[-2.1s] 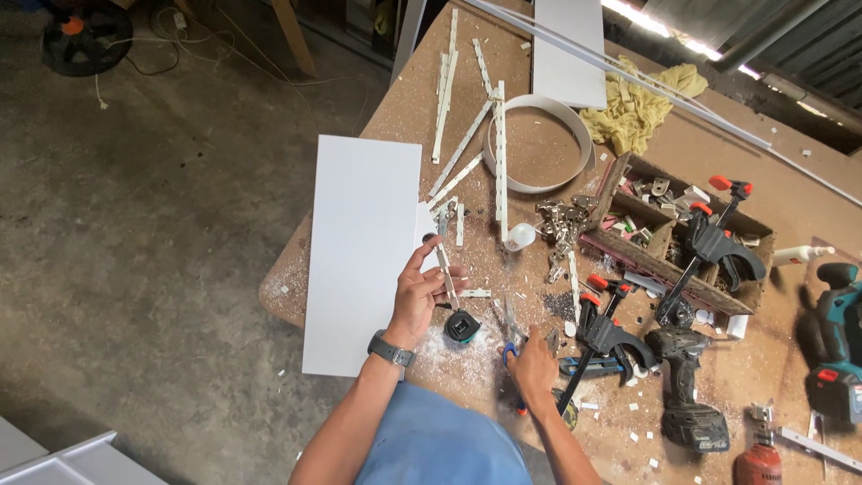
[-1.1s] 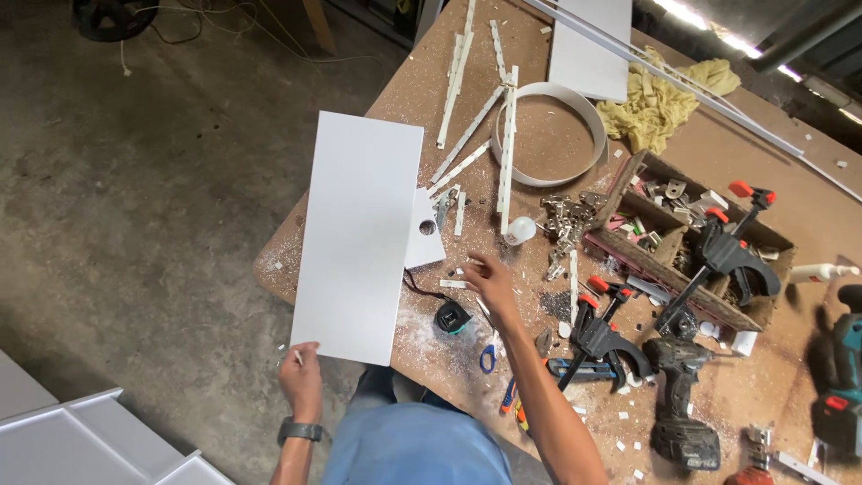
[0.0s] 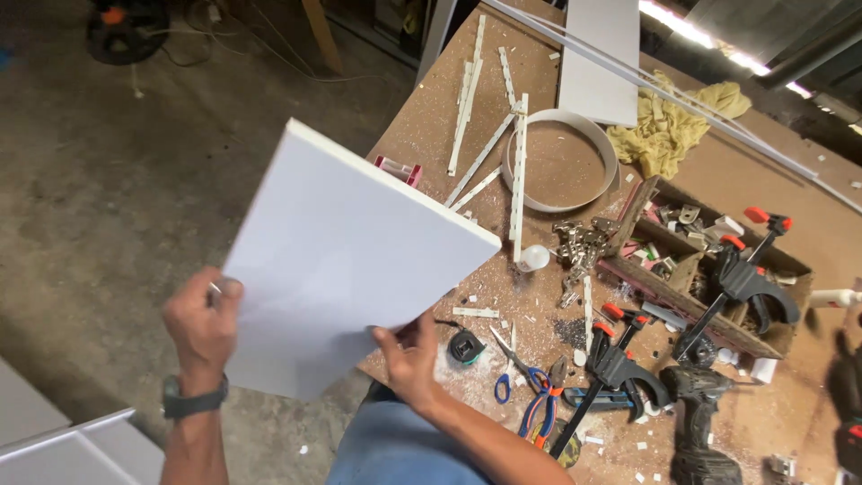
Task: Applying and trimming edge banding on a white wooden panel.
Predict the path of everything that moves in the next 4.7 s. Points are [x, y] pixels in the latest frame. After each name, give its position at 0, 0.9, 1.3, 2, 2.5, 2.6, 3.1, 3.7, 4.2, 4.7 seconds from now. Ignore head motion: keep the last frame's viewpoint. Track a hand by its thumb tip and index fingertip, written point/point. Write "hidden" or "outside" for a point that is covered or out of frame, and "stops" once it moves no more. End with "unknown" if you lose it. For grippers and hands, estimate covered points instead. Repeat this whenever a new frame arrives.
large white wooden panel: [343, 263] [230, 332] [269, 323] [309, 306] [317, 311] [319, 310] [323, 313] stops
super glue bottle: [533, 257] [541, 249] [512, 287] [507, 360] [494, 349] [490, 344] [475, 332] [466, 328] [456, 328] [451, 336]
left hand: [235, 278]/[229, 292] [94, 346]/[132, 369] [148, 329]/[168, 358] [215, 296]/[229, 335] [227, 293]/[243, 331] [229, 292]/[245, 329] [235, 294]/[248, 333] stops
right hand: [377, 329]/[394, 300] [520, 258]/[554, 230] [507, 298]/[517, 266] [496, 389]/[496, 331] [478, 376]/[484, 323] [477, 372]/[481, 321] [459, 364]/[468, 312] [450, 361]/[462, 308] [446, 359]/[453, 304] [440, 362]/[448, 311]

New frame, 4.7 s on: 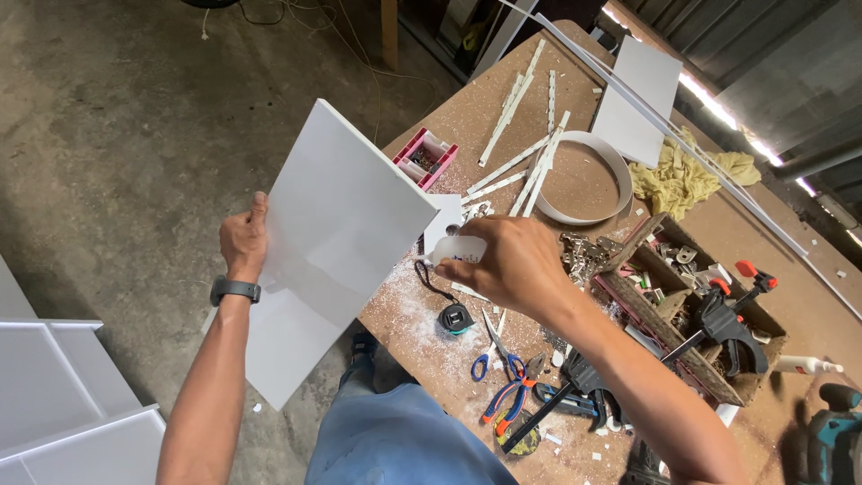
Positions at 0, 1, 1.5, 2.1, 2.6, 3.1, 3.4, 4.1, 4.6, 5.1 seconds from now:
super glue bottle: [458, 251] [461, 237] [460, 239] [464, 237] [483, 252] [495, 267] [498, 266] [472, 243] [466, 242] [456, 245]
left hand: [264, 195]/[258, 240] [269, 198]/[258, 245] [270, 199]/[257, 244] [270, 200]/[259, 246] [267, 203]/[264, 245] [243, 204]/[259, 242] [241, 208]/[254, 248] [249, 210]/[262, 249] stops
right hand: [442, 272]/[458, 237] [448, 253]/[466, 226] [448, 254]/[465, 229] [447, 256]/[467, 224] [472, 261]/[477, 239] [503, 279]/[494, 248] [489, 288]/[497, 252] [460, 265]/[473, 230] [453, 266]/[468, 228] [453, 264]/[460, 225]

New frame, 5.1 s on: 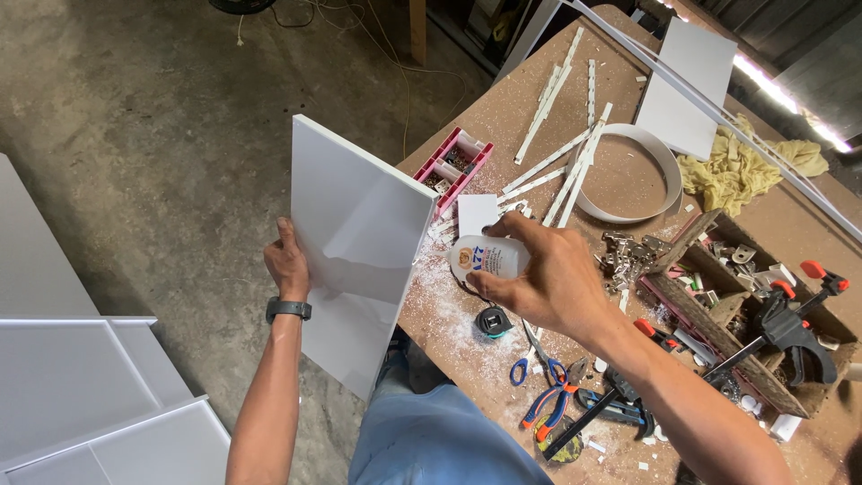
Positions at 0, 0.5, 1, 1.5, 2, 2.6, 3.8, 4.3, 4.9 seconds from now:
large white wooden panel: [357, 248] [354, 229] [316, 254] [279, 269] [227, 314] [226, 325] [193, 246] [200, 357] [191, 404]
super glue bottle: [486, 259] [449, 244] [300, 281] [335, 300] [321, 378] [126, 472] [385, 319] [281, 436] outside
left hand: [283, 219]/[295, 256] [277, 215]/[285, 249] [175, 237]/[201, 267] [190, 279]/[214, 286] [136, 262]/[198, 254] [133, 266]/[202, 257] [133, 260]/[168, 242] [85, 329]/[140, 303] [51, 370]/[124, 326]
right hand: [483, 278]/[490, 237] [489, 269]/[497, 238] [461, 288]/[459, 250] [485, 305]/[474, 279] [460, 349]/[459, 314] [411, 371]/[419, 326] [490, 295]/[466, 275] [445, 357]/[440, 323] [419, 401]/[422, 341]

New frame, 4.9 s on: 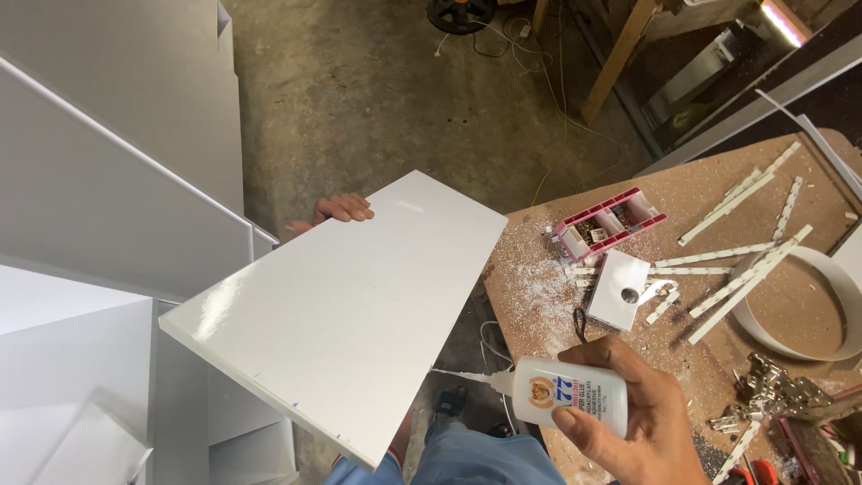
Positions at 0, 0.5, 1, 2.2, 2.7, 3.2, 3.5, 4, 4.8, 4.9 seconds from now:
large white wooden panel: [350, 310] [350, 317] [348, 319] [301, 270] [306, 274] [338, 267] [361, 260] [372, 262] [410, 280] [434, 279]
super glue bottle: [567, 396] [551, 418] [545, 427] [680, 412] [694, 413] stops
left hand: [286, 230]/[345, 225] [281, 238]/[340, 223] [279, 240]/[338, 227] [279, 264]/[297, 246] [280, 283]/[283, 268] [298, 297]/[311, 273] [318, 291]/[335, 272] [322, 292]/[350, 282] [338, 254]/[359, 281] [373, 229]/[378, 265]
right hand: [564, 415]/[573, 367] [544, 438]/[554, 380] [530, 445]/[547, 383] [648, 412]/[687, 403] [667, 408]/[707, 413] [617, 413]/[661, 408] [508, 344]/[514, 301] [478, 315]/[453, 278] [572, 353]/[581, 299] [586, 345]/[617, 270]

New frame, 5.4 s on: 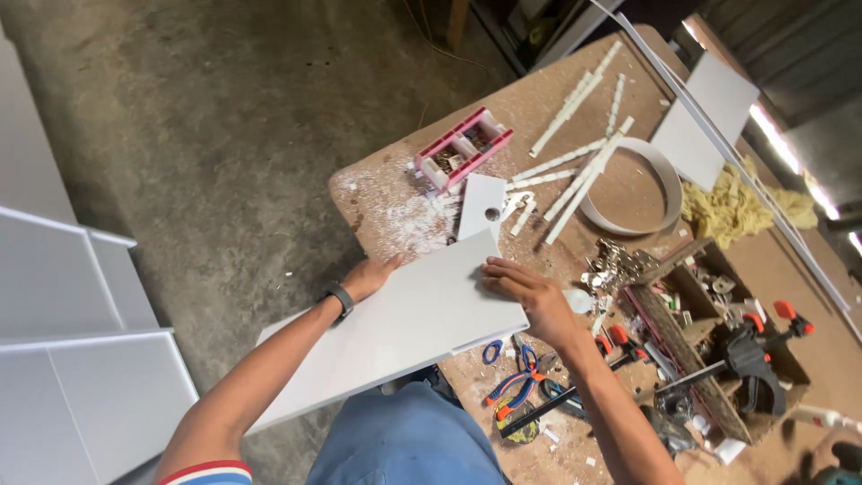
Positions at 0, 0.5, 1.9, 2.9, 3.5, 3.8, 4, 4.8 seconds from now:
large white wooden panel: [397, 323] [415, 302] [402, 285] [392, 272] stops
left hand: [401, 256]/[392, 267] [416, 253]/[396, 274] [488, 232]/[490, 239] [521, 260]/[524, 248] [523, 259]/[521, 247] [524, 259]/[521, 247] [521, 260]/[516, 249] [499, 263]/[503, 235]
right hand: [492, 304]/[481, 282] [508, 294]/[509, 275] [499, 275]/[500, 265] [498, 263]/[501, 256] [501, 262]/[506, 255] [502, 262]/[507, 255] [505, 264]/[511, 246] [548, 258]/[544, 260]

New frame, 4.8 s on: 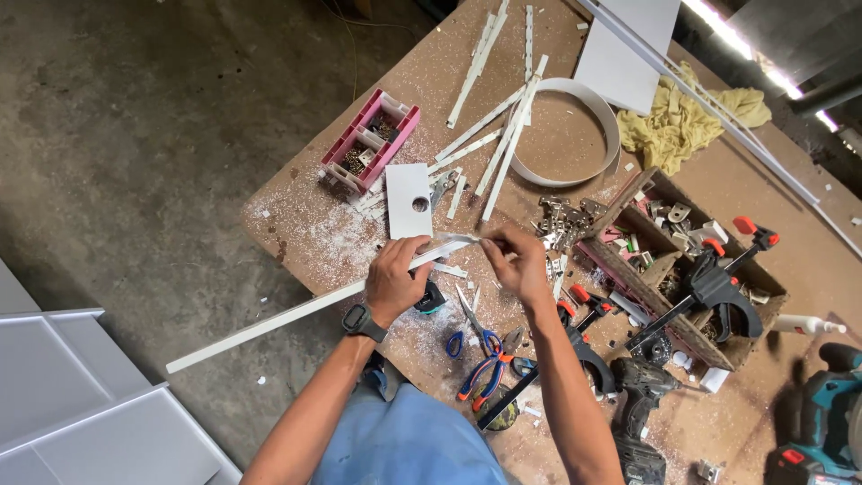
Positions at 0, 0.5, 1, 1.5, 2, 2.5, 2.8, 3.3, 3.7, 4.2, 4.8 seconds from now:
short strip of edge banding film: [461, 238] [533, 229] hidden hidden hidden hidden hidden hidden hidden hidden hidden
left hand: [429, 264]/[425, 236] [401, 244]/[416, 229] [401, 244]/[417, 227] [405, 247]/[421, 229] [404, 249]/[420, 229] [415, 261]/[420, 243] [426, 263]/[424, 250] [424, 264]/[423, 259] [420, 263]/[418, 259] stops
right hand: [481, 245]/[478, 247] [540, 206]/[530, 209] [449, 247]/[442, 240] [446, 258]/[433, 250] [445, 260]/[427, 251] [438, 258]/[430, 251] [438, 259]/[429, 252] [443, 258]/[427, 253] [451, 233]/[449, 217] [470, 233]/[472, 226] [501, 171]/[551, 138]

